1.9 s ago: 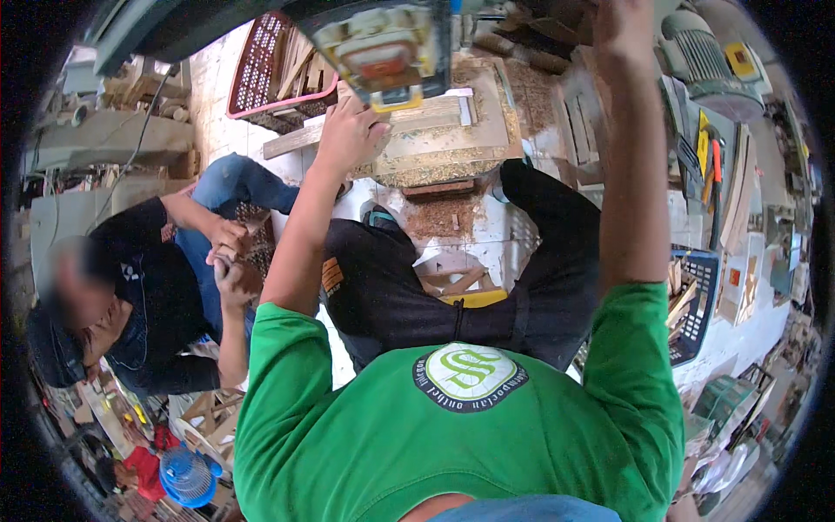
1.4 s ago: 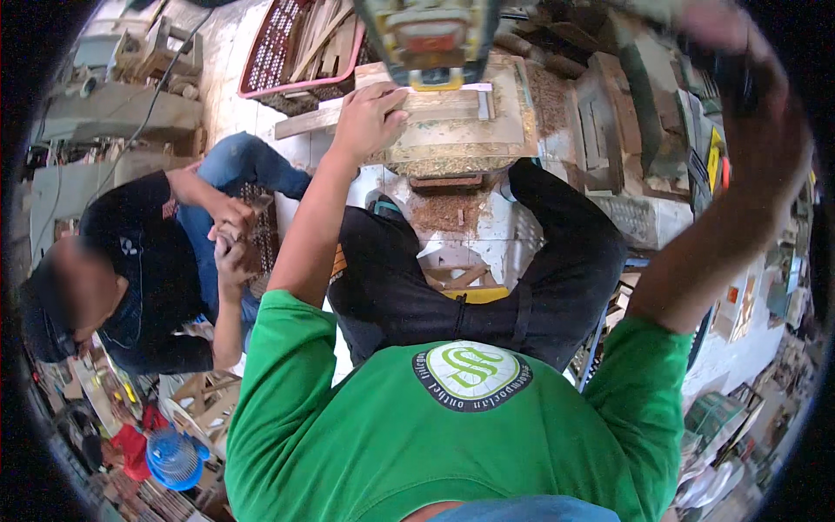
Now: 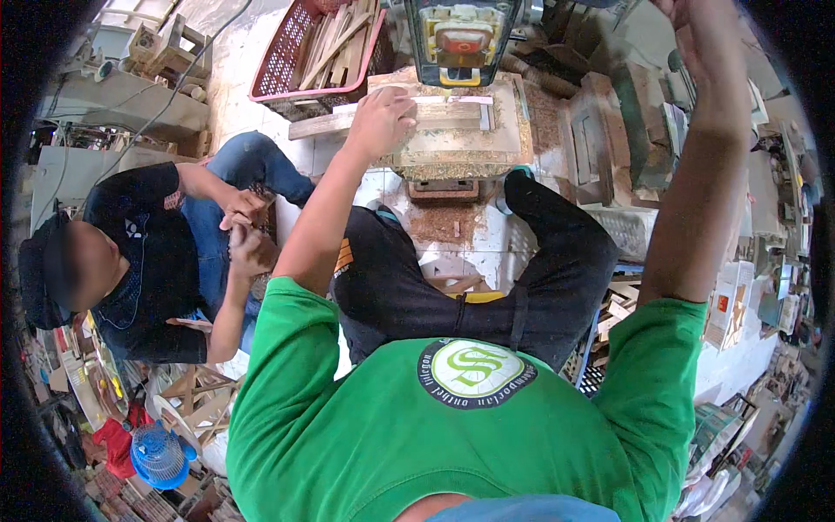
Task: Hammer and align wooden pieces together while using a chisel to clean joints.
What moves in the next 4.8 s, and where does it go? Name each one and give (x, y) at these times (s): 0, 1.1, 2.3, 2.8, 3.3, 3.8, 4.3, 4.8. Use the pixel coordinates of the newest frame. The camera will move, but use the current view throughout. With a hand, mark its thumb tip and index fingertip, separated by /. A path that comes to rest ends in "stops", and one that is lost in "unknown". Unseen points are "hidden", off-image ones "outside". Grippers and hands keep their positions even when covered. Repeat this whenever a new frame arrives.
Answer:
curved wooden slat: (386, 119) (368, 179) (376, 120) (384, 122) stops
drill press feed lever with black grip: hidden hidden hidden hidden (703, 56) (564, 126) (531, 80) (528, 65)
left hand: (408, 122)/(411, 103) (393, 192)/(363, 153) (403, 126)/(404, 108) (418, 127)/(419, 108) (424, 126)/(423, 106) stops

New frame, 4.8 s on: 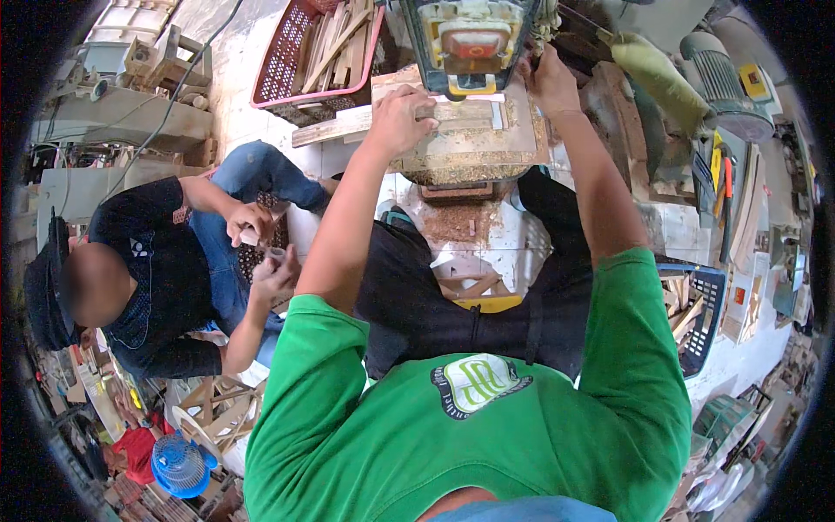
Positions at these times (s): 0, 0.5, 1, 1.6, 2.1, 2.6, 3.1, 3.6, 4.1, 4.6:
curved wooden slat: (394, 121) (392, 121) (388, 125) (399, 208) (395, 169) (394, 123) stops
drill press feed lever with black grip: (536, 57) (541, 72) (582, 132) hidden hidden hidden (562, 30) (692, 33) (579, 115) (588, 124)
left hand: (432, 125)/(432, 105) (431, 127)/(429, 106) (431, 127)/(430, 107) (453, 210)/(458, 202) (431, 181)/(435, 153) (422, 128)/(418, 108) (418, 129)/(413, 109) (422, 128)/(419, 109) (425, 125)/(424, 105) (426, 124)/(424, 105)
right hand: (525, 66)/(541, 54) (533, 96)/(544, 63) (589, 152)/(574, 106) (479, 224)/(479, 198) (493, 180)/(489, 150) (483, 124)/(480, 100) (575, 24)/(566, 17) (695, 9)/outside (559, 120)/(565, 110) (568, 136)/(579, 96)

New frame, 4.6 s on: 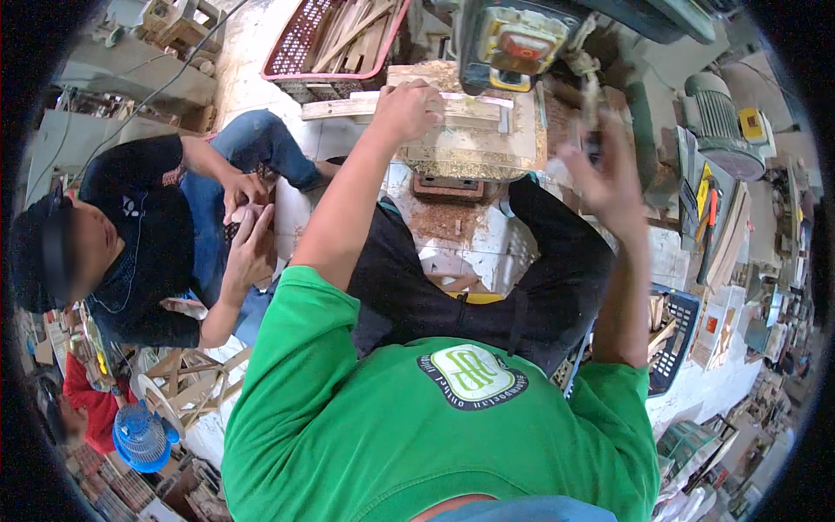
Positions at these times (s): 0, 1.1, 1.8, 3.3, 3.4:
curved wooden slat: (404, 108) (456, 182) (507, 237) (756, 339) (756, 343)
drill press feed lever with black grip: (592, 138) hidden hidden outside outside
left hand: (435, 117)/(437, 99) (495, 168)/(480, 180) (525, 222)/(518, 232) (373, 76)/(352, 64) (375, 71)/(352, 64)
right hand: (574, 145)/(589, 112) (559, 183)/(553, 165) (565, 228)/(591, 191) (759, 343)/(764, 327) (759, 347)/(763, 331)

